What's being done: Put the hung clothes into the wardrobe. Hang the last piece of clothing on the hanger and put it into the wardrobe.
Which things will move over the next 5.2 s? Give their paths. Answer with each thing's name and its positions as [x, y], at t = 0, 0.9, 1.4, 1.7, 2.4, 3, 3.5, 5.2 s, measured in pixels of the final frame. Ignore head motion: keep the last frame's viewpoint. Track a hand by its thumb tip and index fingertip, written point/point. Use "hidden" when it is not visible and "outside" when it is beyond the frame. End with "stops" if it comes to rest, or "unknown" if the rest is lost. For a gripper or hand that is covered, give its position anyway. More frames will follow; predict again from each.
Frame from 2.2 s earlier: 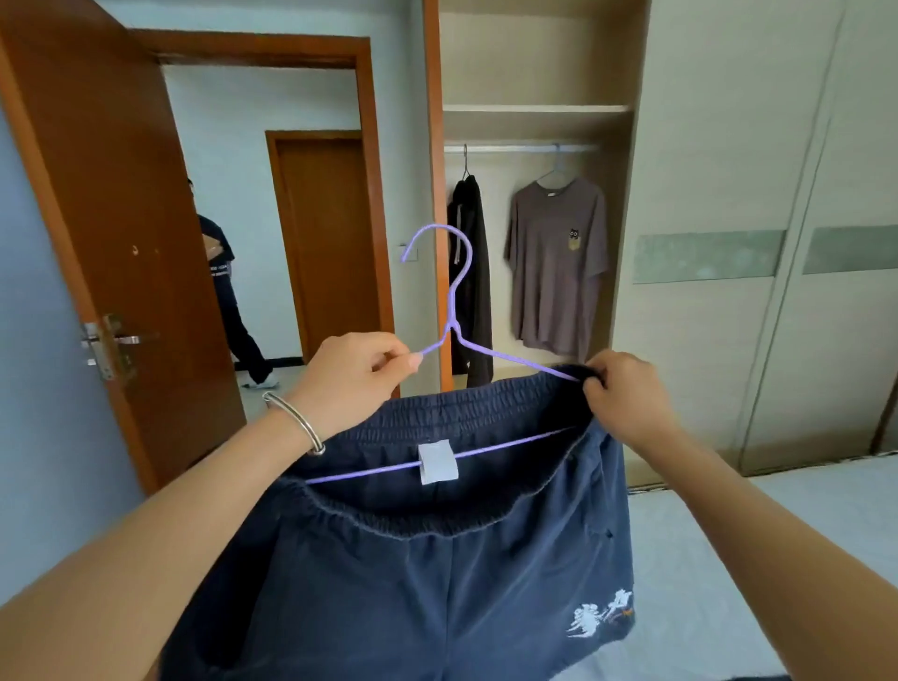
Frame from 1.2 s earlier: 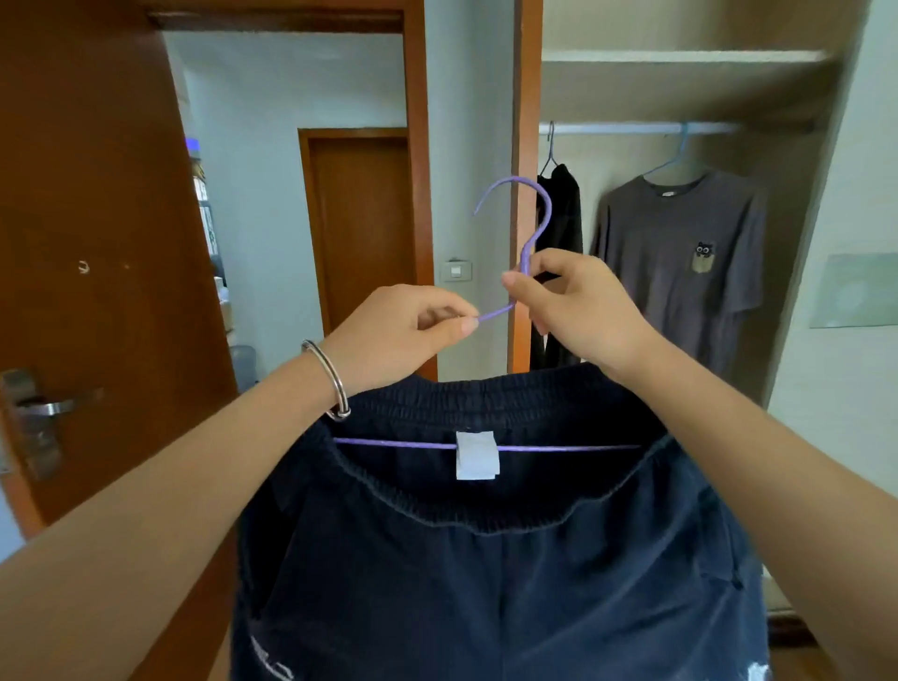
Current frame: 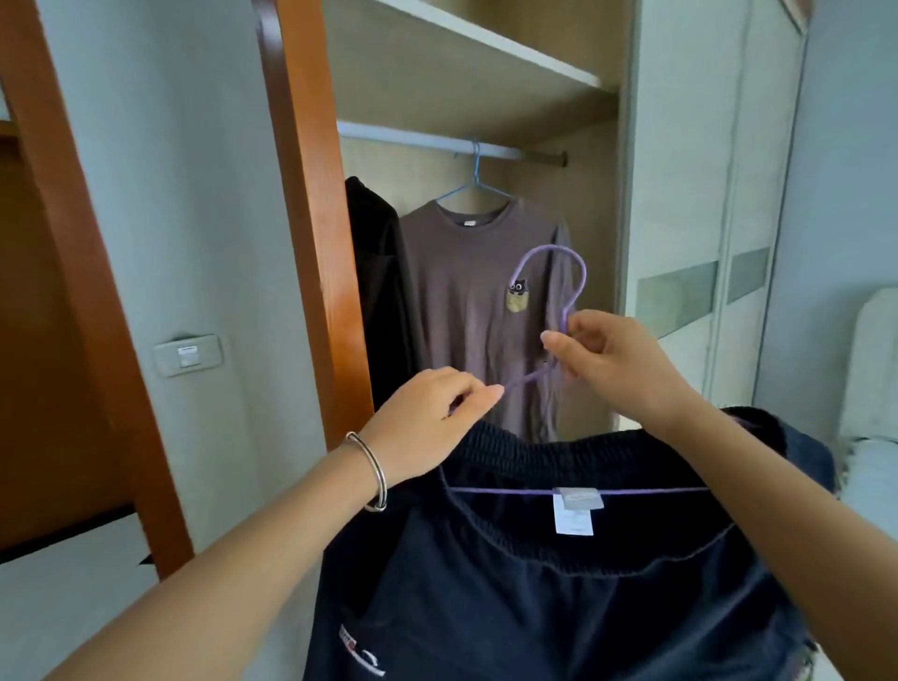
navy shorts on a purple hanger: [568, 597] [565, 440] [548, 355] [509, 329] [419, 281] [406, 302] [409, 311] [357, 519]
left hand: [495, 383]/[482, 409] [589, 328]/[576, 342] [506, 260]/[501, 275] [458, 227]/[453, 243] [415, 200]/[423, 212] [407, 222]/[403, 230] [456, 251]/[438, 229] outside
right hand: [542, 330]/[562, 362] [595, 292]/[592, 302] [588, 283]/[587, 291] [536, 257]/[528, 261] [430, 187]/[427, 192] [403, 209]/[403, 210] [409, 207]/[412, 211] outside/[524, 678]

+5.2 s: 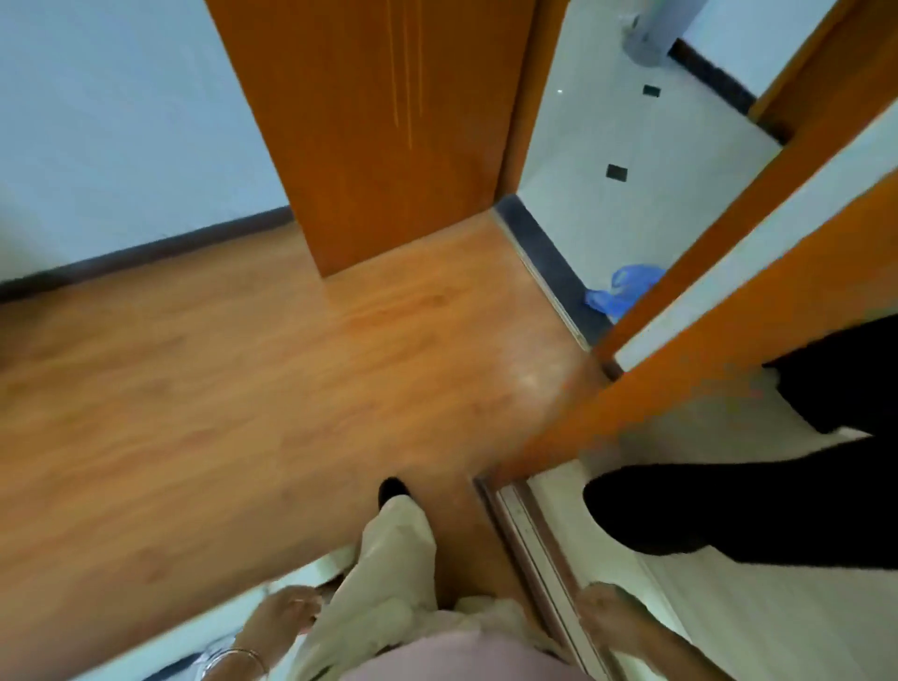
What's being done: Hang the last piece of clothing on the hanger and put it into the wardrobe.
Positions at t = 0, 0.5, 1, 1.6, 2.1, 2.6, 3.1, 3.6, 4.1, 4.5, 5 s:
left hand: [306, 601]/[323, 602] [239, 525]/[238, 530] [172, 484]/[176, 483] [47, 583]/[42, 566] outside outside outside outside outside outside outside
right hand: [580, 609]/[581, 621] [415, 388]/[411, 395] [357, 313]/[363, 321] outside/[2, 333] outside outside outside outside outside unknown

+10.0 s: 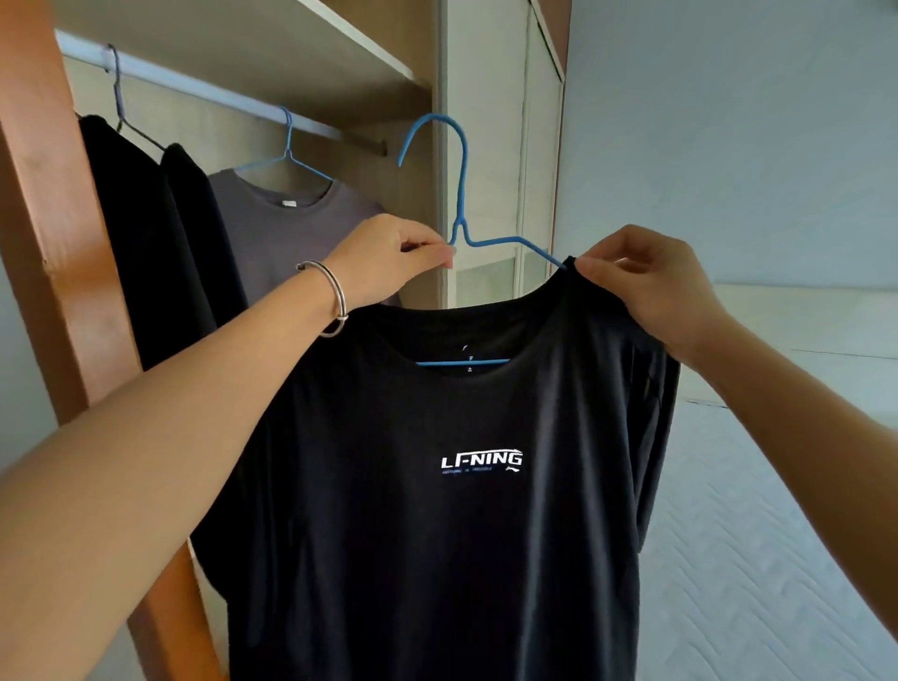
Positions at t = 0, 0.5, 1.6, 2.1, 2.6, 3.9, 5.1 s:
black T-shirt on a blue hanger: [449, 506] [414, 479] [403, 296] [341, 254] [314, 229] [255, 240] [243, 234]
gray cat-print T-shirt on a blue hanger: [288, 246] [288, 246] [288, 246] [288, 246] [288, 246] [330, 224] [305, 222]
left hand: [451, 240]/[456, 256] [412, 256]/[423, 263] [357, 189]/[361, 189] [293, 146]/[287, 136] [302, 144]/[302, 144] [213, 138]/[192, 138] [201, 143]/[207, 163]
right hand: [574, 260]/[582, 267] [493, 278]/[489, 293] [395, 223]/[396, 235] [360, 188]/[366, 209] [326, 165]/[326, 183] [293, 171]/[293, 172] [261, 171]/[280, 182]

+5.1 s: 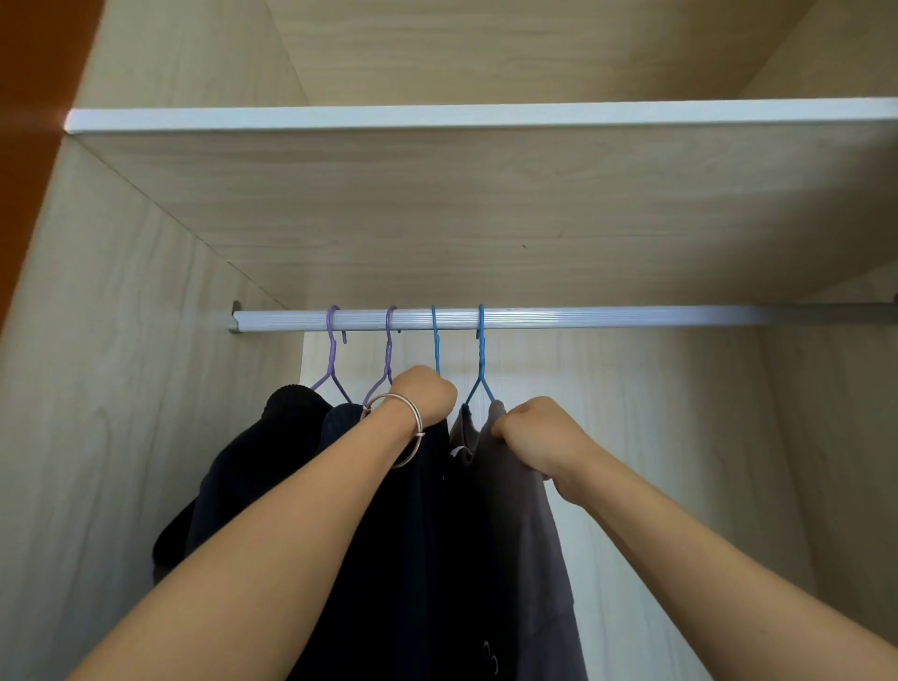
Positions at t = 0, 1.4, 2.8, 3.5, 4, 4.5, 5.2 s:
navy shorts on a purple hanger: [351, 548] [320, 548] [282, 572] [274, 592] [253, 621] stops
black T-shirt on a blue hanger: [428, 548] [413, 583] [416, 564] [378, 580] [383, 575] [354, 594] outside
gray cat-print T-shirt on a blue hanger: [519, 548] [512, 494] [512, 494] [512, 494] [472, 574] [438, 587] outside
black trousers on a purple hanger: [246, 470] [194, 559] [172, 473] stops
left hand: [426, 390]/[436, 416] [253, 401]/[254, 413] [311, 403]/[302, 418] [333, 395]/[319, 403] [390, 403]/[383, 415] [366, 413]/[375, 424] [396, 605]/[384, 551]
right hand: [504, 418]/[519, 438] [341, 423]/[336, 437] [425, 416]/[418, 426] [461, 392]/[483, 385] [459, 407]/[467, 427] [447, 409]/[452, 417] [482, 563]/[491, 537]

